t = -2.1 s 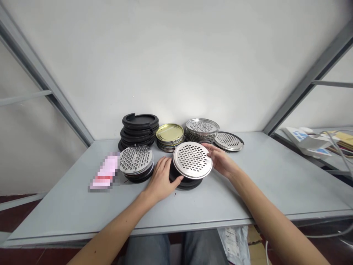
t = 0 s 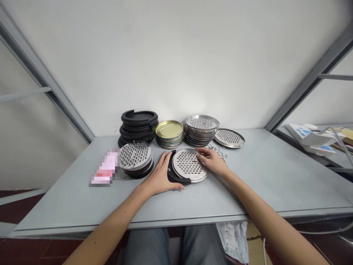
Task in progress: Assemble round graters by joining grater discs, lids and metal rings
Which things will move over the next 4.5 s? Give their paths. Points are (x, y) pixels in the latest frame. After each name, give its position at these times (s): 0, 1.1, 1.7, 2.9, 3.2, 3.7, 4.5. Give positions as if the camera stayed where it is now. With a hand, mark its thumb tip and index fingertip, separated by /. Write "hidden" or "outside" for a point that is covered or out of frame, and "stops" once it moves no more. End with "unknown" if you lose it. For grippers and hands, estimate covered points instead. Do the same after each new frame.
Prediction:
perforated silver grater disc: (190, 165) (188, 168) (187, 163) (188, 148) (187, 148) (189, 152) (186, 153)
black round plastic lid: (181, 169) (184, 170) (186, 166) (187, 153) (185, 153) (186, 157) (185, 156)
left hand: (182, 189)/(174, 152) (185, 189)/(178, 153) (181, 182)/(175, 154) (175, 163)/(176, 159) (173, 161)/(176, 157) (177, 168)/(178, 154) (174, 165)/(174, 150)
right hand: (197, 156)/(194, 151) (190, 152)/(187, 149) (196, 180)/(190, 150) (202, 149)/(198, 140) (199, 151)/(199, 141) (199, 154)/(199, 140) (198, 157)/(196, 149)

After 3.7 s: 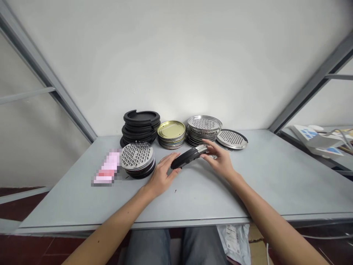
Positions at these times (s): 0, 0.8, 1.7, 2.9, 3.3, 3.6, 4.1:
perforated silver grater disc: (191, 153) (188, 153) hidden (187, 166) stops
left hand: (179, 169)/(180, 155) (176, 166)/(176, 151) (186, 186)/(171, 148) (185, 185)/(177, 157) (184, 179)/(177, 157) (184, 178)/(176, 157) (183, 177)/(177, 159)
right hand: (201, 155)/(202, 141) (200, 158)/(198, 149) (198, 154)/(198, 155) (195, 158)/(192, 151) (192, 166)/(189, 152) (192, 165)/(189, 153) (210, 153)/(208, 150)

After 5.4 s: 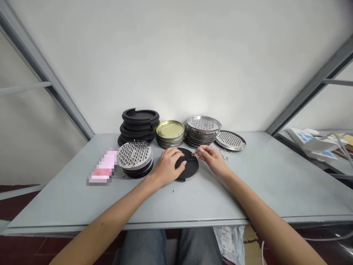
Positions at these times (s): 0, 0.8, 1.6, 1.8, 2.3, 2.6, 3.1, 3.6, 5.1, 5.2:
small metal clip: (195, 154) (183, 158) (181, 158) (182, 158) (183, 158) (183, 157) (179, 153) (178, 154) (182, 155) (182, 154)
metal hook ring: hidden hidden hidden (225, 156) (225, 157) (224, 156) (213, 147) (182, 154) (184, 153) (184, 152)
left hand: (184, 162)/(186, 157) (180, 158)/(182, 160) (178, 158)/(180, 160) (179, 159)/(181, 160) (179, 159)/(182, 160) (179, 159)/(181, 160) (176, 155)/(180, 155) (175, 157)/(179, 156) (181, 155)/(182, 148) (182, 156)/(182, 147)
right hand: (200, 148)/(198, 151) (207, 154)/(206, 151) (227, 153)/(223, 151) (230, 156)/(225, 154) (226, 158)/(225, 158) (225, 156)/(225, 158) (214, 148)/(212, 146) (183, 153)/(179, 153) (183, 151)/(181, 151) (184, 149)/(183, 150)

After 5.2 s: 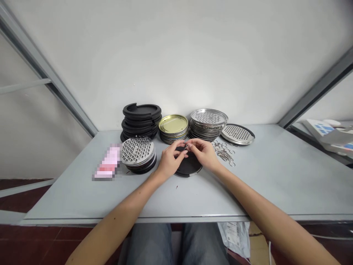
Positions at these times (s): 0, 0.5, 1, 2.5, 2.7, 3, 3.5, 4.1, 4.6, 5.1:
small metal clip: (185, 149) (187, 149) (185, 150) (184, 150) (185, 149) (185, 151) (187, 154) stops
metal hook ring: (188, 146) (189, 146) (187, 148) (186, 150) (188, 149) (187, 150) (188, 152) (187, 154) stops
left hand: (186, 151)/(186, 142) (186, 152)/(190, 153) (183, 152)/(185, 158) (182, 152)/(184, 154) (184, 152)/(185, 148) (184, 149)/(186, 160) (188, 156)/(188, 161) (186, 159)/(184, 159) (185, 161)/(182, 162) (188, 161)/(184, 162)
right hand: (188, 144)/(186, 145) (190, 144)/(189, 143) (188, 146)/(185, 147) (187, 151)/(184, 148) (188, 148)/(184, 146) (188, 151)/(184, 148) (188, 152)/(182, 149) (188, 153)/(184, 153) (190, 155)/(182, 154) (190, 156)/(191, 162)

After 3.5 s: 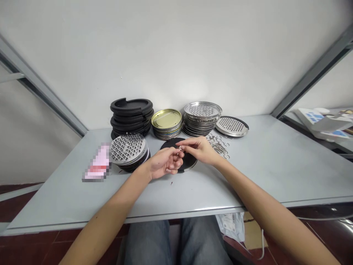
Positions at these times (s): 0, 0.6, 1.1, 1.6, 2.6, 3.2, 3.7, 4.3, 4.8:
metal hook ring: (181, 147) (180, 149) (180, 150) (181, 150) (185, 152) (185, 154) (182, 154) (184, 152) hidden
left hand: (181, 151)/(181, 156) (179, 155)/(177, 155) (179, 157)/(175, 158) (181, 156)/(177, 158) (183, 159)/(180, 160) (184, 163)/(181, 164) (181, 161)/(178, 161) (181, 157)/(180, 158) (180, 157)/(181, 159)
right hand: (181, 148)/(175, 145) (181, 148)/(177, 149) (183, 150)/(176, 149) (184, 152)/(185, 157) (186, 154)/(190, 159) (187, 156)/(192, 160) (183, 156)/(188, 161) stops

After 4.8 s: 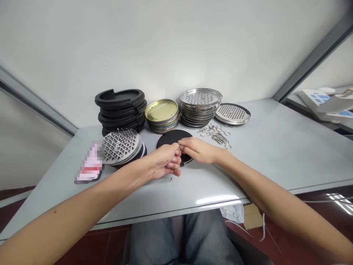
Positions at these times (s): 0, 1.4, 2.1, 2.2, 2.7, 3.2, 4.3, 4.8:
black round plastic lid: (176, 147) (176, 147) (176, 147) (176, 147) (176, 147) (177, 148) (176, 156) (178, 158)
small metal clip: (179, 147) (184, 139) (181, 136) (181, 138) (190, 129) (187, 129) (182, 133) (179, 136)
metal hook ring: hidden (187, 135) (184, 131) (183, 133) (191, 124) (188, 126) (185, 133) (183, 135)
left hand: (178, 151)/(179, 154) (180, 144)/(183, 144) (181, 143)/(180, 136) (179, 142)/(180, 138) (178, 143)/(181, 142) (181, 150)/(180, 141) (185, 152)/(175, 146) (172, 141)/(174, 137)
right hand: (181, 148)/(184, 155) (187, 137)/(190, 144) (184, 131)/(182, 129) (184, 132)/(182, 129) (192, 119)/(190, 121) (187, 128)/(182, 124) (183, 132)/(182, 130) (183, 136)/(178, 135)

